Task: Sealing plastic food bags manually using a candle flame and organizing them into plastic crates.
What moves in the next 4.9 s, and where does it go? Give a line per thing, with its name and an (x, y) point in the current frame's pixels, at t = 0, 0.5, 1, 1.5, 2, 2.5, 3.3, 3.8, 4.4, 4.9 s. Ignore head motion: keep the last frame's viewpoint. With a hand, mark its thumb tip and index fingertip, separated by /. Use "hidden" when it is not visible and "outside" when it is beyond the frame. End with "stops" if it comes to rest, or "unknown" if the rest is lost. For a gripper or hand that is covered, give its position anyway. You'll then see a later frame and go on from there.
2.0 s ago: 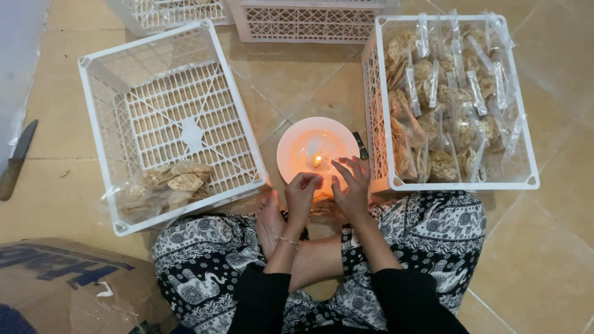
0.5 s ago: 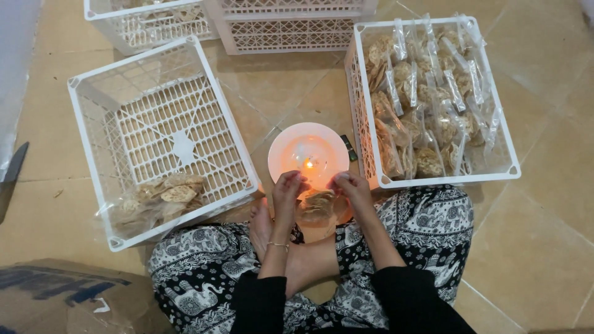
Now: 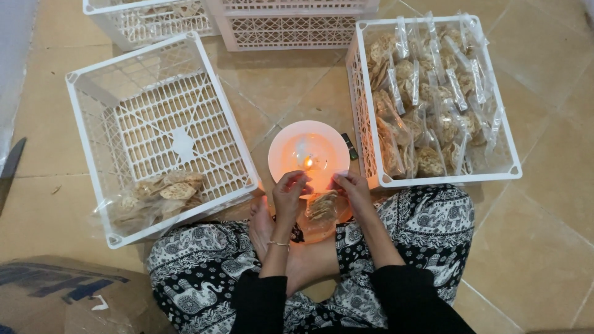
clear plastic bag of chips: (321, 205) (319, 205) (320, 203) (317, 199) (343, 195) (512, 158) (488, 149) (479, 153) (487, 150) (479, 161)
left hand: (305, 176)/(301, 171) (302, 174)/(302, 173) (301, 174)/(300, 171) (309, 177)/(304, 175) (313, 180)/(307, 175) (309, 176)/(306, 174) (299, 176)/(300, 177) (271, 175)/(282, 181) (266, 176)/(281, 179) (283, 179)/(287, 174)
right hand: (331, 175)/(332, 177) (331, 174)/(331, 178) (333, 172)/(333, 176) (321, 184)/(323, 178) (356, 190)/(356, 189) (537, 170)/(536, 167) (484, 156)/(481, 164) (464, 166)/(466, 163) (469, 166)/(481, 147) (359, 177)/(353, 170)

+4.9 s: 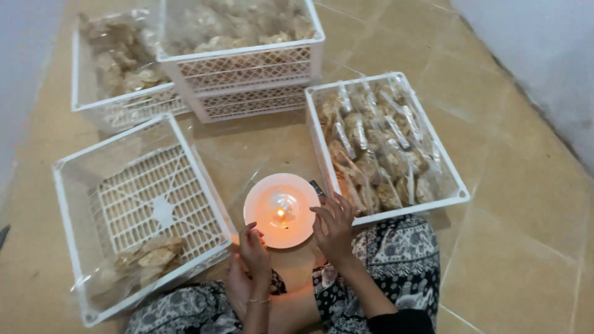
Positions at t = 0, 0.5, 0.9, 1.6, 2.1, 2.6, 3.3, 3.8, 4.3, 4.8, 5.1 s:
clear plastic bag of chips: (153, 258) (153, 258) (146, 249) (163, 251) (233, 243) (294, 252) (293, 242) (289, 243) stops
left hand: (251, 229)/(255, 224) (241, 244)/(243, 235) (179, 256)/(172, 250) (194, 250)/(184, 242) (257, 256)/(253, 254) (283, 253)/(284, 250) (293, 239)/(284, 247) (279, 229)/(278, 230) (271, 227)/(267, 230) (268, 234)/(262, 230) (268, 237)/(250, 229)
right hand: (319, 215)/(312, 209) (300, 236)/(294, 234) (300, 236)/(291, 235) (294, 235)/(284, 233) (289, 240)/(286, 216) (305, 242)/(304, 238) (294, 227)/(296, 222) (294, 221)/(292, 218) (295, 221)/(294, 218) (301, 221)/(303, 197) (303, 222)/(303, 201)

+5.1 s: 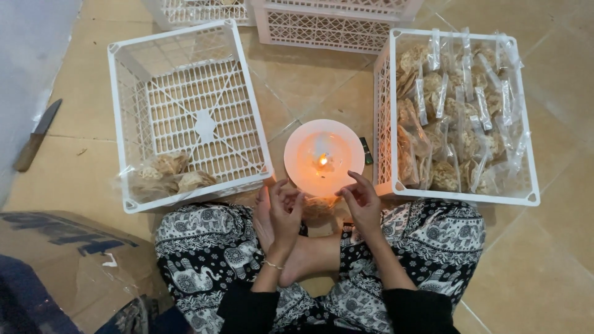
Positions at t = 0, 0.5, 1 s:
left hand: (302, 194)/(286, 180) (300, 191)/(302, 186) (305, 197)/(304, 184)
right hand: (342, 191)/(350, 169) (345, 190)/(339, 184) (337, 194)/(339, 182)

